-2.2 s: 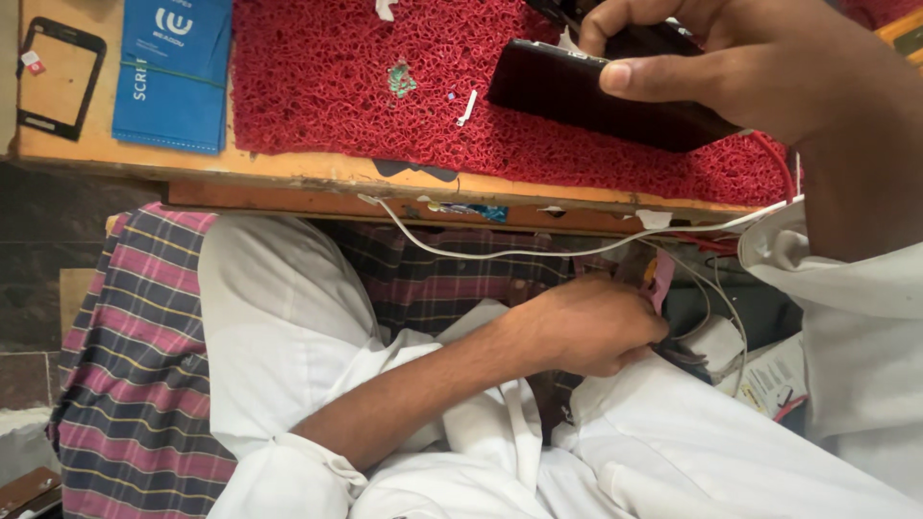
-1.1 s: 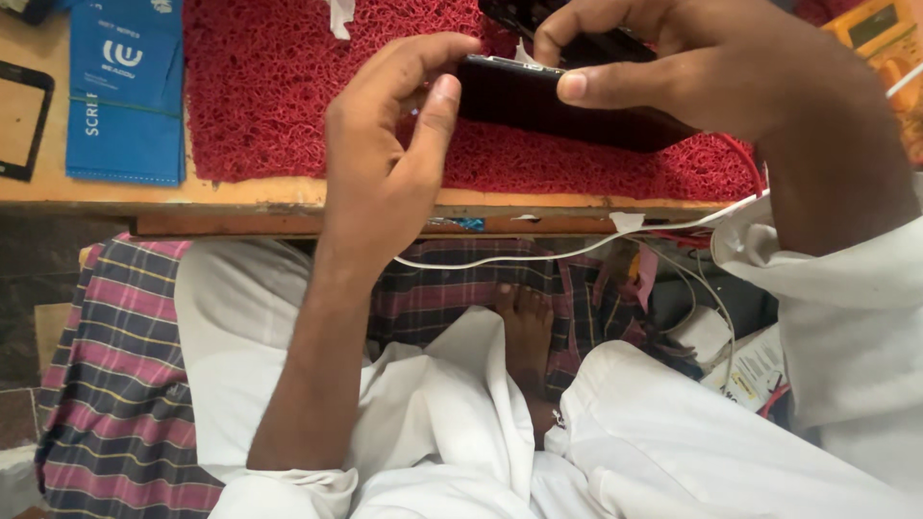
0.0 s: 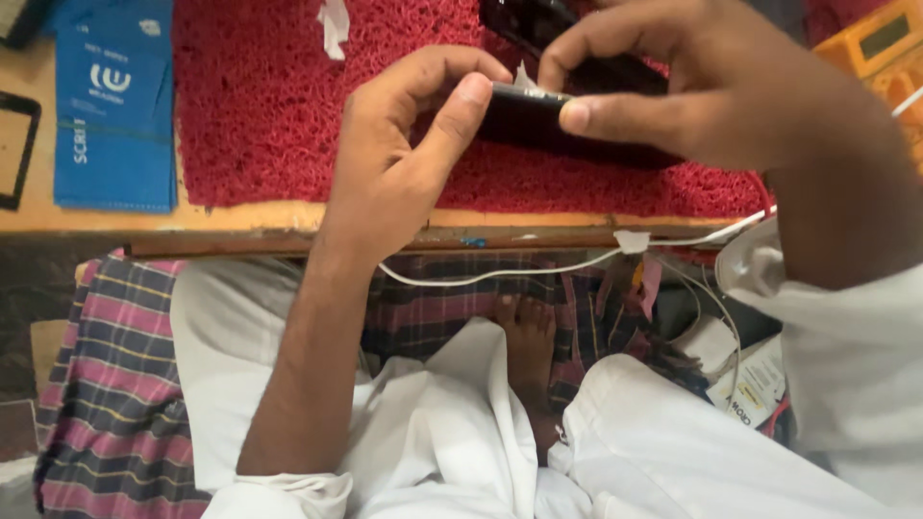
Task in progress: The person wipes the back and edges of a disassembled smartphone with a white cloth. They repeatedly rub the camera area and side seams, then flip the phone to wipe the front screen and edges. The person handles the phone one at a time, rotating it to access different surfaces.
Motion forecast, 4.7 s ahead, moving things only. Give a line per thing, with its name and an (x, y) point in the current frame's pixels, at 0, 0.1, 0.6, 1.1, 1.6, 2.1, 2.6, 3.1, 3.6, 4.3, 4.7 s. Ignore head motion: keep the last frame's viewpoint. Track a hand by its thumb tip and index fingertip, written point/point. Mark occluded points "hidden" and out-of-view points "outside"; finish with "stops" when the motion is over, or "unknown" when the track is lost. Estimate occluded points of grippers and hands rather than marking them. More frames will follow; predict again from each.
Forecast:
black smartphone with loose back cover: (577, 115) (574, 106) (561, 120) (595, 104) (596, 101) (593, 89) (560, 53) (550, 81) (546, 101) (552, 101) (564, 89)
small white cloth: (525, 78) (527, 79) (520, 120) (543, 108) (544, 103) (544, 92) (519, 83) (521, 111) (523, 133) (533, 132) (526, 126)
left hand: (480, 89)/(501, 83) (481, 89)/(503, 88) (433, 111)/(463, 108) (456, 108)/(485, 100) (462, 101)/(490, 100) (467, 92)/(503, 95) (479, 87)/(507, 88) (481, 132)/(513, 97) (480, 146)/(516, 105) (480, 159)/(510, 125) (493, 138)/(512, 118)
right hand: (568, 123)/(545, 89) (567, 139)/(550, 91) outside unknown

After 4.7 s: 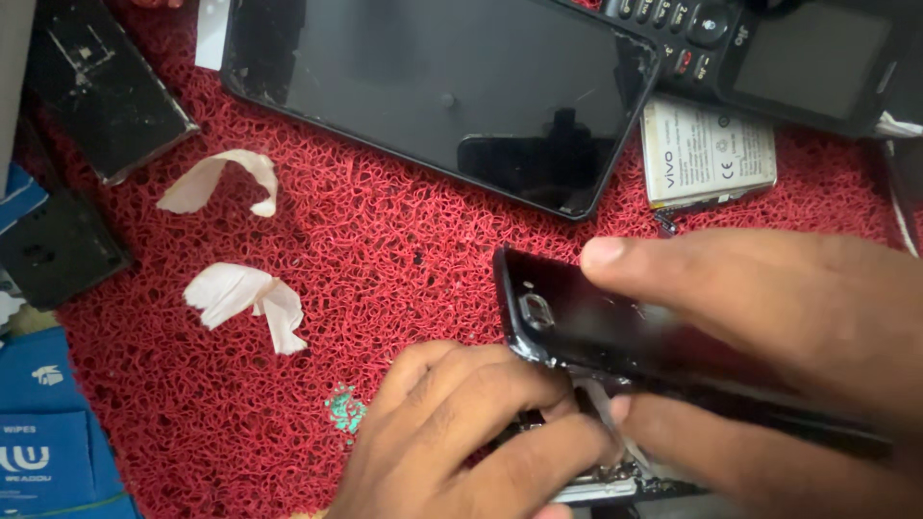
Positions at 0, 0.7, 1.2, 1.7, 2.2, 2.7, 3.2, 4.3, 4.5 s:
black smartphone with loose back cover: (663, 368) (666, 375) (669, 383) (669, 386) (661, 381) (668, 373) stops
small white cloth: (617, 425) (632, 429) (635, 428) (636, 433) (623, 449) (649, 451) (660, 475) (639, 459) (644, 457)
left hand: (588, 510)/(599, 437) outside/(599, 439) (590, 518)/(597, 437) (592, 497)/(597, 429) outside/(586, 427) outside/(603, 426) (608, 518)/(606, 427) outside/(611, 469) outside/(617, 465)
right hand: (674, 480)/(660, 398) outside/(649, 418) outside/(657, 429) outside/(644, 431) outside/(647, 435) outside/(645, 431) (635, 468)/(612, 417) (650, 483)/(650, 443) (650, 471)/(657, 433)

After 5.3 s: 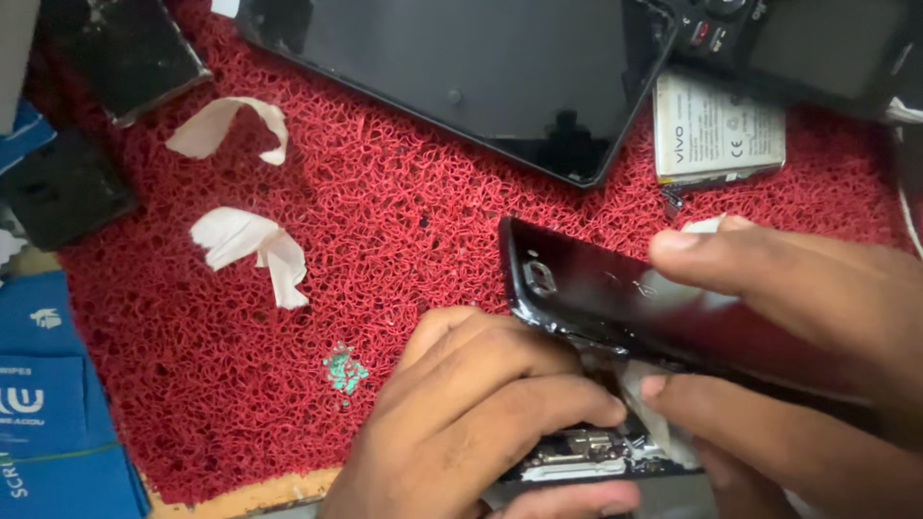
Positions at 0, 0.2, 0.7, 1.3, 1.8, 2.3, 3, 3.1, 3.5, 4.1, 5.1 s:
black smartphone with loose back cover: (678, 339) (674, 341) (680, 343) (674, 356) (667, 360) (657, 358) (658, 363) (660, 366) (661, 362) (670, 358) (673, 359)
small white cloth: (649, 407) (664, 406) (663, 403) (645, 411) (640, 426) (642, 424) (638, 424) (639, 426) (641, 422) (653, 426) (670, 428)
left hand: (634, 513)/(605, 408) (636, 514)/(607, 409) (639, 512)/(601, 413) outside/(598, 434) outside/(603, 431) outside/(601, 413) (640, 516)/(596, 430) (634, 515)/(598, 426) (635, 515)/(606, 428) outside/(615, 434) outside/(615, 440)
right hand: (651, 409)/(648, 373) (691, 434)/(691, 370) (655, 498)/(681, 435) (629, 502)/(661, 422) (643, 515)/(645, 425) (650, 511)/(642, 426) (644, 517)/(635, 423) (642, 513)/(640, 421) (646, 504)/(648, 428) (676, 480)/(649, 406) (701, 447)/(707, 434)

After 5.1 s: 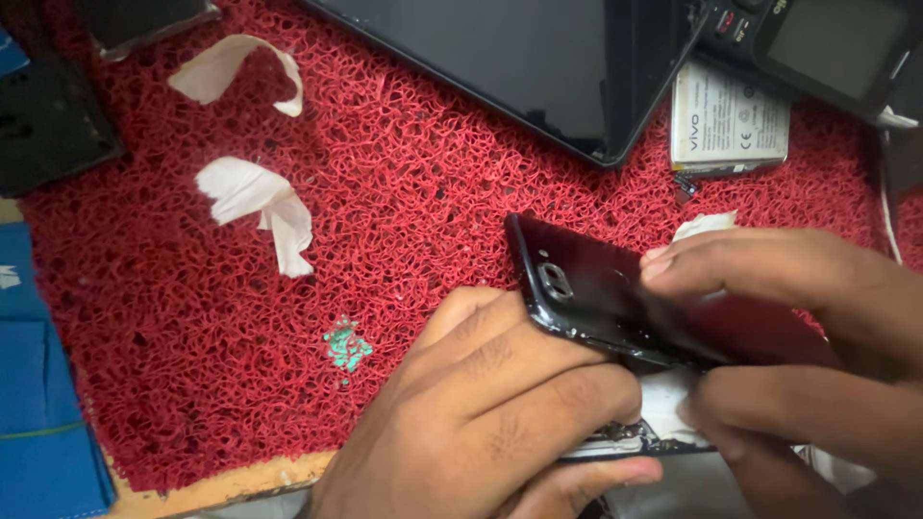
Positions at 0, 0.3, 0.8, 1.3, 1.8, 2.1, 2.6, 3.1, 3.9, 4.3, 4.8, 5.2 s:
black smartphone with loose back cover: (675, 334) (676, 330) (675, 339) (673, 352) (673, 354) (673, 356) (672, 357) (671, 358) (673, 347) (671, 342) (682, 344) (696, 350)
small white cloth: (665, 404) (667, 402) (665, 386) (654, 389) (652, 389) (657, 389) (656, 392) (660, 396) (650, 391) (651, 396) (660, 426) (675, 419)
left hand: (658, 493)/(624, 408) (654, 487)/(635, 380) (652, 487)/(632, 366) (657, 478)/(626, 383) (664, 481)/(634, 388) (666, 494)/(635, 409) (661, 484)/(633, 397) (649, 478)/(621, 402) (656, 484)/(640, 402) (654, 503)/(643, 413) (645, 497)/(651, 399) (651, 499)/(642, 410)
right hand: (693, 421)/(702, 407) (657, 435)/(660, 363) (626, 424)/(642, 333) (632, 469)/(642, 402) (636, 482)/(642, 394) (643, 484)/(631, 398) (637, 470)/(637, 407) (619, 447)/(634, 410) (618, 454)/(629, 407) (642, 485)/(648, 405) (635, 480)/(643, 381) (659, 479)/(678, 386)

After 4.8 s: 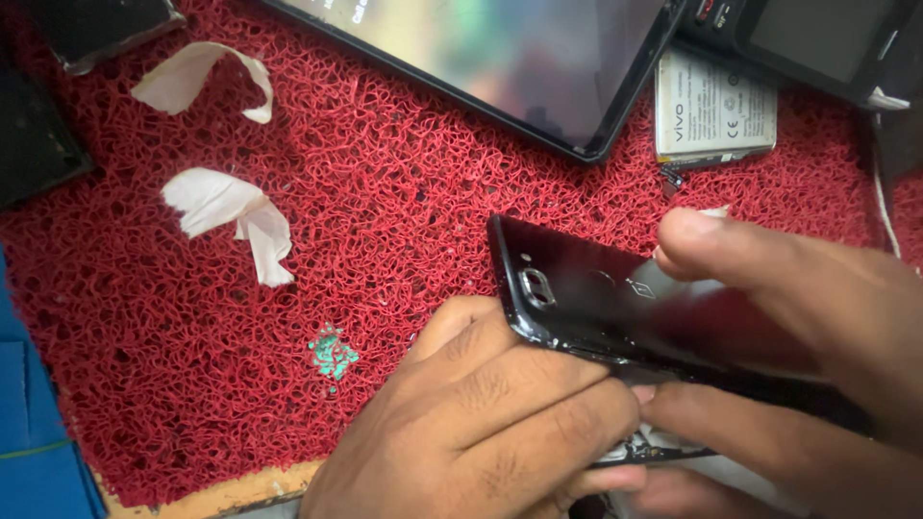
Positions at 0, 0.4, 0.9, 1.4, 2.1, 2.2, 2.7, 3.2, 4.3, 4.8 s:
black smartphone with loose back cover: (671, 334) (684, 340) (667, 337) (659, 339) (672, 376) (671, 378) (648, 365) (556, 334) (643, 348) (629, 321)
small white cloth: (652, 418) (665, 411) (635, 402) (622, 392) (646, 389) (644, 388) (610, 382) (551, 380) (653, 373) (591, 339)
left hand: (637, 491)/(639, 392) (643, 493)/(631, 403) (639, 489)/(623, 403) (628, 467)/(590, 405) (642, 430)/(623, 371) (627, 418)/(610, 369) (594, 391)/(570, 344) (506, 351)/(486, 290) (593, 390)/(572, 366) (548, 362)/(536, 344)
right hand: (629, 474)/(633, 373) (654, 471)/(669, 377) (656, 472)/(632, 397) (663, 460)/(627, 399) (679, 441)/(630, 390) (677, 440)/(627, 385) (652, 437)/(616, 384) (602, 430)/(566, 389) (645, 428)/(588, 377) outside

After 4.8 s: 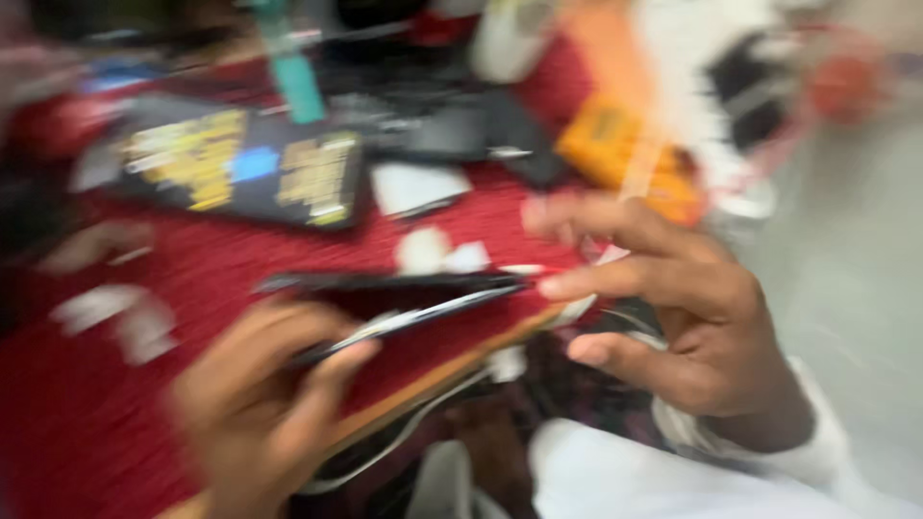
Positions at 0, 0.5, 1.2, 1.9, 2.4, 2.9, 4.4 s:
black smartphone with loose back cover: (404, 303) (394, 311) (410, 313) (383, 305) (383, 306) (378, 307) (390, 310)
left hand: (359, 346)/(342, 333) (347, 350)/(337, 325) (375, 361)/(358, 339) (367, 353)/(346, 331) (368, 351)/(348, 332) (370, 353)/(346, 333) (379, 347)/(353, 330)
right hand: (578, 339)/(560, 289) (736, 237)/(779, 194) (444, 387)/(422, 319) (387, 353)/(361, 336) (387, 352)/(357, 336) (388, 352)/(362, 334) (455, 285)/(410, 291)

